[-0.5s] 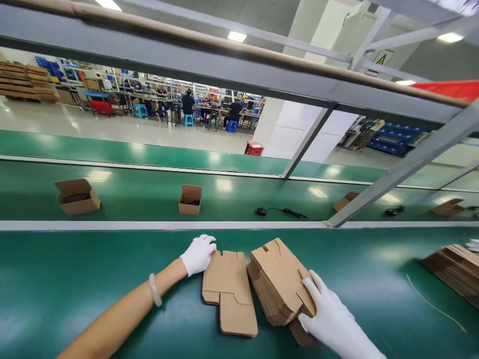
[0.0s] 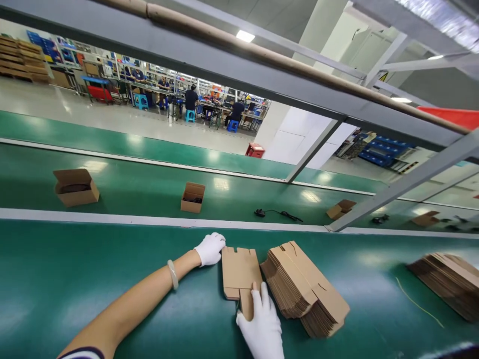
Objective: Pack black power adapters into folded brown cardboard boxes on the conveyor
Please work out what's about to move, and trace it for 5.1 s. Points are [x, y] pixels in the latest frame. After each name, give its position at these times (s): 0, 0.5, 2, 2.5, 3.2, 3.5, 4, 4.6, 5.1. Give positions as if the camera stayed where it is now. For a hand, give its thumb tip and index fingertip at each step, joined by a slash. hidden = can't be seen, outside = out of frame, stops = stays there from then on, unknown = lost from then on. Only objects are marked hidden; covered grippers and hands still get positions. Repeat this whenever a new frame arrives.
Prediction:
thin stack of flat cardboard blanks: [242, 279] [254, 280] [241, 297] stops
thin yellowish tie string: [221, 252] [217, 254] [125, 191] stops
small brown cardboard box: hidden hidden [235, 270] [171, 296] [177, 269] [190, 272] [184, 282] [162, 240] [210, 238]
black power adapter with cord: [260, 212] [260, 212] [260, 212] [260, 212] [260, 212] [260, 212] [260, 212] [260, 212] [144, 204]
left hand: [219, 250]/[224, 247] [208, 228]/[213, 226] [186, 325]/[185, 235] [135, 354]/[167, 261] [180, 277]/[187, 230] [183, 287]/[182, 273] [179, 295]/[175, 278] [161, 255]/[157, 229] [149, 205]/[148, 196]
right hand: [244, 308]/[251, 281] [257, 306]/[264, 286] [256, 234]/[260, 233] [236, 270]/[221, 260] [183, 250]/[191, 261] [232, 250]/[227, 234] [197, 269]/[186, 253] [183, 253]/[178, 261] [213, 246]/[209, 250]

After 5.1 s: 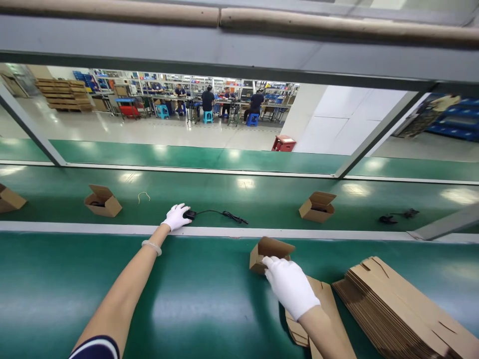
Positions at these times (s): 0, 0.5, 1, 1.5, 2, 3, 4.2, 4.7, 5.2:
small brown cardboard box: [269, 255] [272, 258] [272, 258] [272, 258] [272, 258] [274, 257] [169, 198] [157, 200] [132, 206]
small brown cardboard box: hidden hidden hidden hidden hidden hidden hidden [310, 322] [286, 295]
black power adapter with cord: [189, 214] [182, 201] [178, 227] [198, 245] [256, 295] [266, 254] [167, 200] hidden hidden
left hand: [194, 216]/[191, 206] [174, 195]/[184, 191] [161, 215]/[181, 210] [182, 231]/[197, 223] [242, 273]/[240, 260] [258, 257]/[257, 241] [176, 204]/[169, 198] [175, 210]/[164, 205] [175, 213]/[164, 202]
right hand: [273, 264]/[268, 268] [219, 254]/[220, 233] [189, 306]/[185, 275] [199, 305]/[194, 294] [252, 280]/[250, 282] [268, 264]/[264, 265] unknown

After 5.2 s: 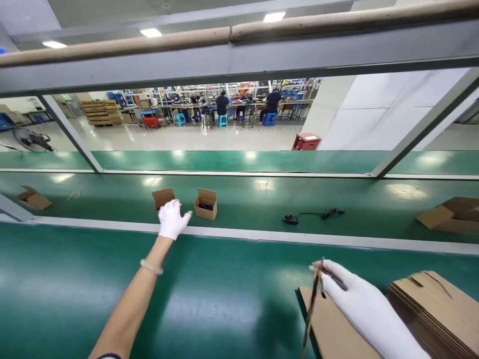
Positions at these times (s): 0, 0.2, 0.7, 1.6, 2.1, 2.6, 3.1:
small brown cardboard box: [313, 304] [274, 289] [253, 289] [268, 306] [271, 324] [256, 261] [292, 260]
black power adapter with cord: [290, 218] [290, 218] [290, 218] [290, 218] [290, 218] [290, 218] [211, 216]
left hand: [195, 214]/[185, 204] [258, 320]/[247, 242] [248, 276]/[246, 248] [263, 322]/[254, 298] [263, 330]/[260, 307] [252, 278]/[241, 243] [214, 219]/[210, 211]
right hand: [318, 268]/[311, 267] [285, 251]/[277, 248] [287, 267]/[276, 245] [278, 281]/[255, 259] [267, 308]/[259, 303] [284, 269]/[265, 266] [277, 266]/[275, 267]

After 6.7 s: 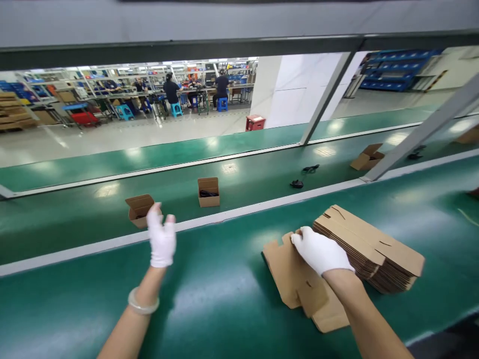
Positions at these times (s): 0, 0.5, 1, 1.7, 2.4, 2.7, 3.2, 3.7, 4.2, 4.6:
small brown cardboard box: [303, 276] [248, 261] [232, 279] [243, 277] [243, 301] [245, 309] [245, 278] [266, 230] [256, 225] [261, 226]
black power adapter with cord: [296, 184] [296, 184] [296, 184] [296, 184] [296, 184] [296, 184] [296, 184] [296, 184] [206, 203] [195, 184]
left hand: [172, 217]/[160, 204] [242, 265]/[234, 227] [225, 265]/[217, 228] [237, 284]/[228, 269] [239, 301]/[231, 281] [242, 312]/[238, 293] [237, 284]/[235, 262] [220, 230]/[213, 209] [212, 207]/[208, 202] [184, 181]/[194, 178]
right hand: [297, 233]/[297, 236] [268, 224]/[257, 230] [235, 251]/[237, 250] [255, 257]/[232, 230] [257, 295]/[225, 260] [244, 287]/[243, 288] [244, 256]/[237, 254] [255, 240]/[248, 240] [247, 233]/[246, 233] [209, 243]/[210, 216]

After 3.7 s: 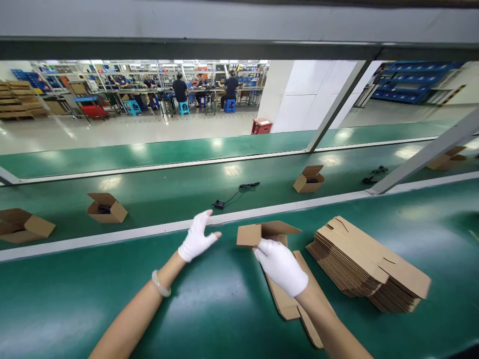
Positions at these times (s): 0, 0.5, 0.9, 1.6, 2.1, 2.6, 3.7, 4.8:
small brown cardboard box: [266, 236] [256, 230] [261, 232] [261, 232] [255, 238] [262, 233] [170, 202] outside
small brown cardboard box: hidden hidden hidden hidden hidden hidden [314, 307] [235, 260]
black power adapter with cord: [219, 204] [207, 203] [199, 187] hidden [266, 231] [257, 234] [172, 204] [132, 217]
left hand: [219, 232]/[213, 211] [213, 208]/[208, 202] [187, 180]/[196, 178] [222, 237]/[223, 228] [244, 231]/[241, 212] [247, 237]/[249, 220] [166, 196]/[164, 194] [229, 258]/[227, 234]
right hand: [253, 246]/[247, 245] [245, 238]/[245, 238] [207, 245]/[210, 217] [229, 244]/[228, 234] [257, 220]/[253, 218] [251, 240]/[249, 238] [301, 262]/[302, 270] [267, 235]/[256, 222]

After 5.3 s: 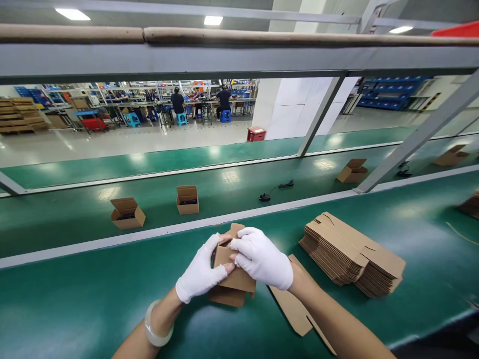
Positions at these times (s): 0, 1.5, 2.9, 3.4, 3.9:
small brown cardboard box: [234, 269] [225, 235] [261, 221] stops
black power adapter with cord: [264, 197] [264, 197] [203, 193] [199, 211] [250, 231]
left hand: [234, 264]/[229, 240] [222, 247]/[211, 222] [200, 187]/[202, 185] [203, 208]/[203, 206] [243, 230]/[239, 216]
right hand: [233, 248]/[231, 251] [248, 235]/[240, 240] [198, 258]/[198, 244] [225, 238]/[221, 232] [256, 219]/[254, 219]

